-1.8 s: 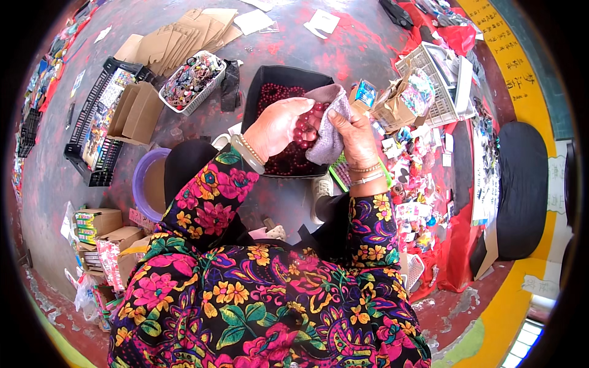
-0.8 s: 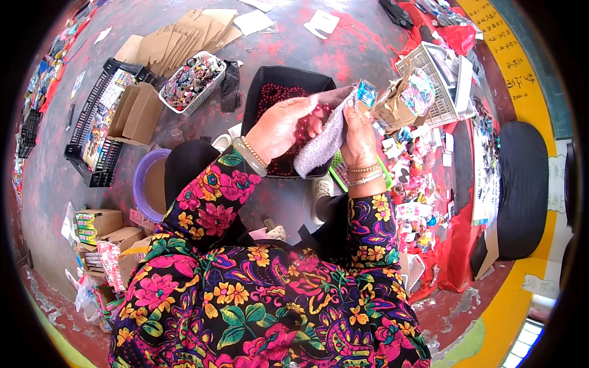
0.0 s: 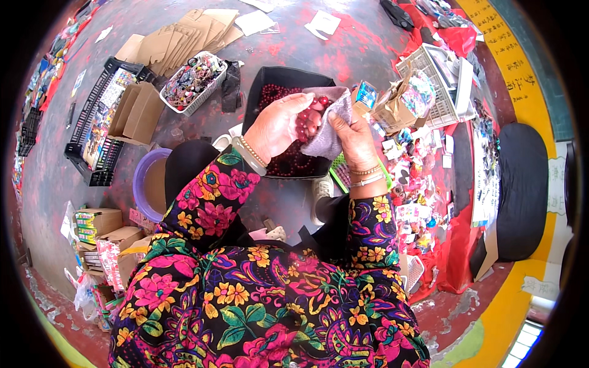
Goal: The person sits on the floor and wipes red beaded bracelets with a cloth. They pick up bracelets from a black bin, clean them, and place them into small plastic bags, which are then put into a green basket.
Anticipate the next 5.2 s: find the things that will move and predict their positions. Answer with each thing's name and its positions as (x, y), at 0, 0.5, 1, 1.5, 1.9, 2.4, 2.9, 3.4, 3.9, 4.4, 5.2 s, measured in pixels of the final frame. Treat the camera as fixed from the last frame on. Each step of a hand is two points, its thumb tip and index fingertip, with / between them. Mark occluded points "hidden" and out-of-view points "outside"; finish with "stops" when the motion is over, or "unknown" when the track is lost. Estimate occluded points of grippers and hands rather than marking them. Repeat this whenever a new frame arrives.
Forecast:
lilac cleaning cloth: (329, 124) (326, 137) (328, 140) (329, 137) (327, 133) (327, 126) (322, 130) (337, 134) (358, 167) (332, 174) (315, 167)
red beaded bracelet: (311, 120) (308, 123) (312, 132) (310, 135) (309, 126) (309, 116) (308, 114) (315, 114) (276, 111) hidden hidden
left hand: (307, 94)/(319, 106) (309, 98)/(316, 109) (316, 105)/(322, 117) (317, 110)/(323, 121) (310, 100)/(319, 110) (306, 95)/(319, 103) (306, 94)/(320, 102) (308, 107)/(312, 106) (272, 112)/(272, 109) (273, 139)/(273, 137) (329, 133)/(332, 145)
right hand: (334, 112)/(326, 111) (336, 108)/(327, 112) (341, 106)/(332, 109) (338, 107)/(332, 107) (329, 112)/(323, 112) (339, 107)/(333, 103) (334, 109)/(326, 107) (357, 102)/(349, 107) (360, 155)/(360, 152) (333, 174)/(334, 172) (320, 176)/(325, 174)

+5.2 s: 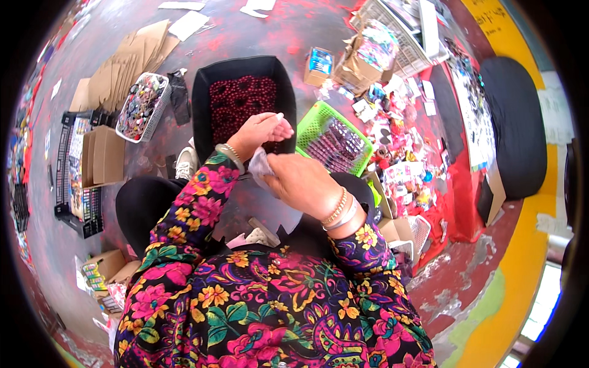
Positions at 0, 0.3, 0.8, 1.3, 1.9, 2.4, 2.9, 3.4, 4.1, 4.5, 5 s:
lilac cleaning cloth: (260, 166) (270, 174) (243, 157) (254, 158) (265, 167) (261, 164) (222, 112) (259, 101) (234, 91) (224, 91) (220, 96)
red bracelet in clear plastic bag: hidden hidden hidden hidden (321, 147) (311, 101) (192, 81) (189, 93) (231, 125) (222, 137) (222, 140)
left hand: (278, 118)/(286, 129) (268, 146)/(281, 153) (240, 134)/(241, 140) (250, 148)/(246, 140) (256, 157)/(256, 153) (256, 125)/(273, 134) (171, 69)/(202, 44) (174, 84)/(200, 57) (209, 88)/(244, 80) (203, 83)/(235, 71) (204, 89)/(233, 75)
right hand: (267, 174)/(275, 169) (289, 170)/(298, 163) (345, 185)/(345, 185) (316, 163)/(316, 161) (320, 156)/(319, 158) (330, 109)/(328, 111) (263, 89)/(257, 70) (270, 85)/(256, 69) (238, 100)/(239, 70) (228, 116)/(223, 83) (226, 120)/(220, 88)

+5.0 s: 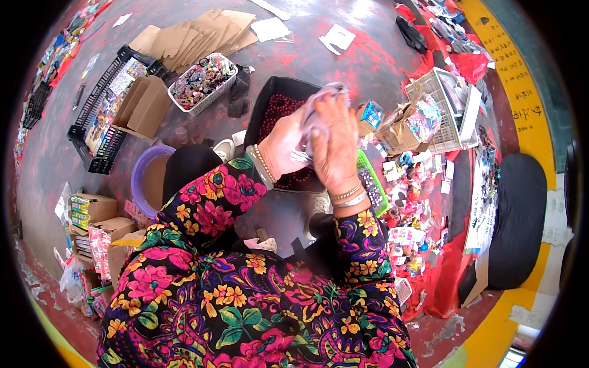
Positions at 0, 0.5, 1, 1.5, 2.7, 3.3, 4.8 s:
lilac cleaning cloth: (319, 110) (318, 111) (332, 121) (341, 154) (312, 112) (311, 117) (342, 154)
red bracelet in clear plastic bag: (302, 144) (302, 145) (306, 117) (330, 104) (295, 138) hidden (321, 156)
left hand: (307, 98)/(333, 99) (309, 99)/(331, 97) (291, 86)/(313, 86) (301, 87)/(310, 81) (300, 93)/(327, 94) (305, 103)/(329, 106) (334, 152)/(341, 142)
right hand: (315, 131)/(322, 104) (316, 131)/(319, 107) (333, 129)/(343, 108) (353, 122)/(345, 112) (299, 142)/(300, 112) (305, 138)/(307, 108) (361, 114)/(355, 123)

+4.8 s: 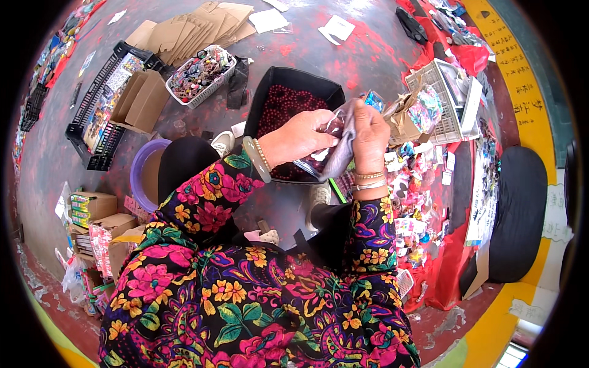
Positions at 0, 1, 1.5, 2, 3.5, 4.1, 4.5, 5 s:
lilac cleaning cloth: (342, 143) (329, 136) (326, 132) (327, 110) (326, 107) (352, 133) (363, 187) (357, 184)
red bracelet in clear plastic bag: (321, 145) (313, 134) (307, 121) (305, 113) (306, 126) (296, 102) (336, 246) (278, 123)
left hand: (334, 140)/(342, 131) (323, 103)/(327, 102) (309, 94)/(313, 93) (299, 83)/(309, 80) (301, 84)/(332, 89) (268, 65)/(297, 71) (272, 133)/(278, 134) (270, 146)/(271, 142)
right hand: (361, 102)/(355, 112) (328, 111)/(332, 108) (328, 115)/(326, 111) (334, 113)/(336, 93) (318, 116)/(333, 85) (375, 114)/(370, 113) (393, 165)/(384, 158) (384, 166)/(373, 160)

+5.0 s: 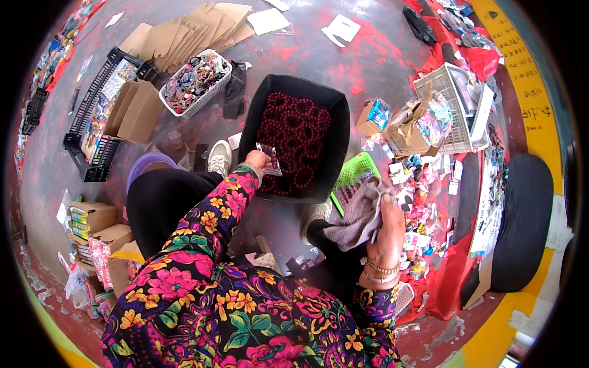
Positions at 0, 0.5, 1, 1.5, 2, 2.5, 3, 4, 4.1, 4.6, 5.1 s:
lilac cleaning cloth: (359, 215) (362, 209) (362, 208) (375, 201) (386, 201) (406, 210) (433, 237) (409, 231) (409, 231) (405, 233) (392, 231)
red bracelet in clear plastic bag: (269, 159) (278, 96) (263, 122) (263, 122) (263, 122) (263, 122) (260, 155) (289, 147) (296, 147) (300, 151) (309, 152)
black bin of red bracelets: (294, 138) (294, 138) (277, 131) (293, 145) (284, 171) (280, 187) stops
left hand: (270, 158)/(271, 153) (265, 121)/(260, 114) (250, 135)/(250, 138) (279, 206)/(282, 202) (267, 234)/(270, 231) (275, 210)/(271, 210) (249, 166)/(249, 165) (280, 149)/(280, 149) (286, 147)/(286, 147) (288, 156)/(286, 146) (302, 129)/(306, 127)
right hand: (389, 197)/(378, 189) (388, 194)/(377, 185) (392, 193)/(385, 178) (400, 188)/(395, 178) (411, 192)/(408, 179) (448, 215)/(439, 195) (462, 240)/(456, 222) (445, 219)/(431, 207) (444, 218)/(430, 207) (441, 222)/(428, 207) (401, 226)/(401, 220)

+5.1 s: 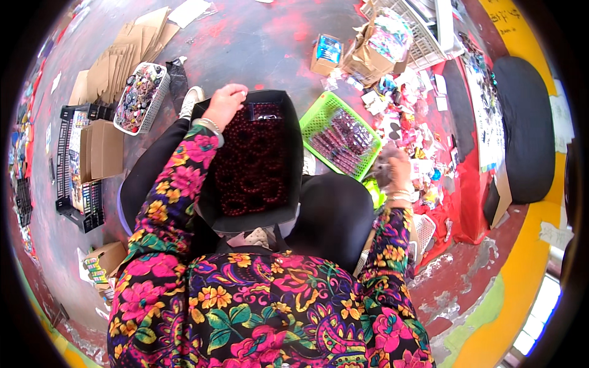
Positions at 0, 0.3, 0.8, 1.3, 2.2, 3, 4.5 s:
lilac cleaning cloth: (385, 166) hidden hidden hidden hidden (361, 158) (353, 75)
red bracelet in clear plastic bag: hidden hidden hidden hidden (331, 144) (353, 91) (260, 102)
left hand: (246, 93)/(250, 91) (265, 118)/(273, 116) (275, 130)/(280, 128) (276, 137)/(279, 134) (276, 143)/(280, 137) (304, 84)/(331, 80) (242, 72)/(275, 61)
right hand: (392, 157)/(391, 151) (352, 160)/(353, 164) (322, 154)/(324, 156) (331, 149)/(330, 151) (329, 154)/(328, 155) (374, 126)/(363, 116) (368, 66)/(348, 56)

